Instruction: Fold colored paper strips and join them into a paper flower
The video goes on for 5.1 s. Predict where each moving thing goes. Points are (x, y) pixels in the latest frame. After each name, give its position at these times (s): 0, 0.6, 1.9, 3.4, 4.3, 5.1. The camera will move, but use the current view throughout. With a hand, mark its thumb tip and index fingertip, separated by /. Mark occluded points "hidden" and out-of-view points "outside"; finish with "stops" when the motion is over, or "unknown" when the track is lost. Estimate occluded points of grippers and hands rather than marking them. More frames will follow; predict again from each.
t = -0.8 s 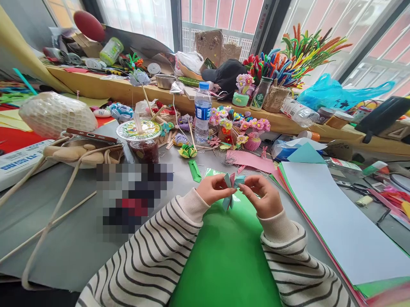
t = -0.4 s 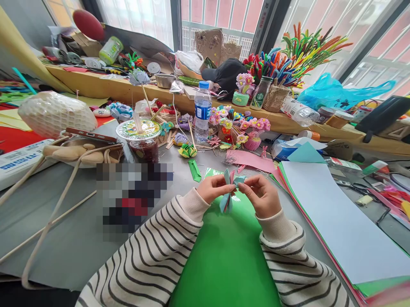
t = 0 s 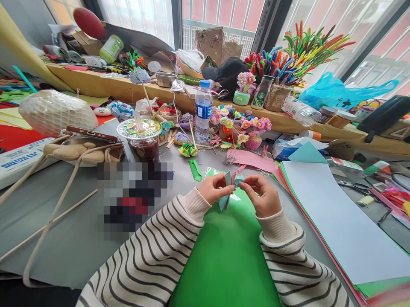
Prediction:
left hand: (239, 189)/(234, 187) (241, 187)/(236, 185) (235, 178)/(234, 175) (233, 184)/(235, 180) (233, 183)/(233, 180) (234, 183)/(231, 183)
right hand: (241, 185)/(243, 183) (241, 184)/(242, 184) (245, 187)/(246, 182) (243, 187)/(237, 187) (243, 188)/(237, 191) (240, 189)/(238, 196)

